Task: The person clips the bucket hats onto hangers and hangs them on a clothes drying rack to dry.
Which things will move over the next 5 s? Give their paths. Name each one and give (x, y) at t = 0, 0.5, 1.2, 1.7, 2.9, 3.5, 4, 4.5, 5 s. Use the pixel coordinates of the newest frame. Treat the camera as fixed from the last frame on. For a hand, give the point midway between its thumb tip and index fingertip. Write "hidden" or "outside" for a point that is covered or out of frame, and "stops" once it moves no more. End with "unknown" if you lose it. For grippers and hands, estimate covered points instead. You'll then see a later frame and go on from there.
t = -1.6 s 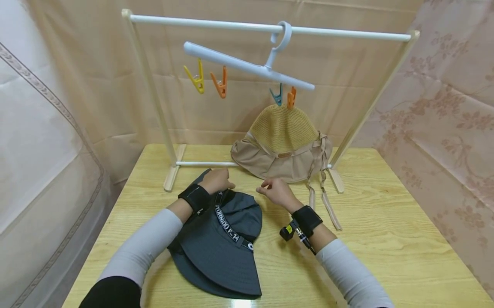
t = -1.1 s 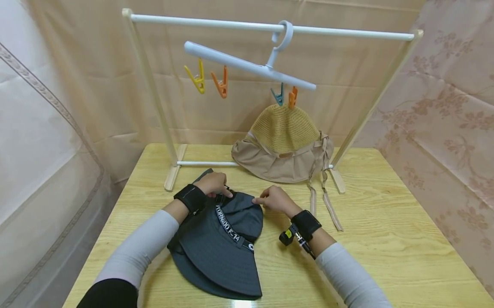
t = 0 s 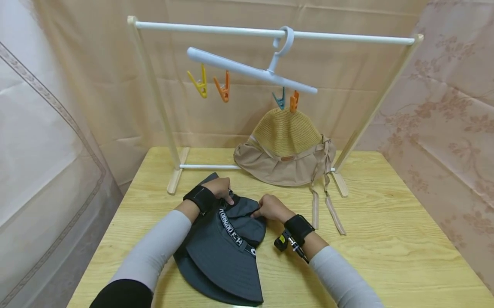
right hand: (258, 215) (258, 208) (255, 216) (251, 202) (254, 215) stops

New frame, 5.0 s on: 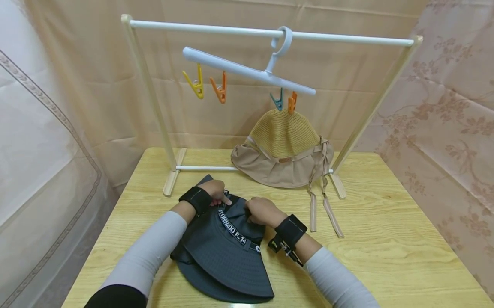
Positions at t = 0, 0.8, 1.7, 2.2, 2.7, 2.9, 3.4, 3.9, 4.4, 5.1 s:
dark gray bucket hat: (224, 245) (224, 244) (223, 245) (224, 244) (226, 245) (226, 243) (227, 238) (230, 230) (232, 226) (232, 217)
left hand: (226, 203) (227, 203) (240, 198) (245, 198) (241, 200) (240, 198) (237, 194) (237, 186) (233, 179) (228, 171)
right hand: (249, 217) (249, 216) (252, 215) (249, 212) (252, 210) (252, 207) (252, 205) (255, 204) (258, 196) (255, 189)

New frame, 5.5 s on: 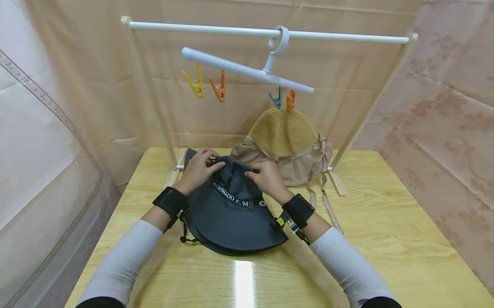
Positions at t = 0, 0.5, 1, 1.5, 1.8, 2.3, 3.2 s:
dark gray bucket hat: (234, 205) (236, 197) (238, 189) (239, 186) (239, 183) (240, 181) (241, 177)
left hand: (224, 161) (222, 154) (221, 143) (221, 138) (220, 130) (220, 123) (220, 94)
right hand: (248, 177) (247, 168) (245, 158) (247, 155) (243, 150) (241, 144) (242, 142)

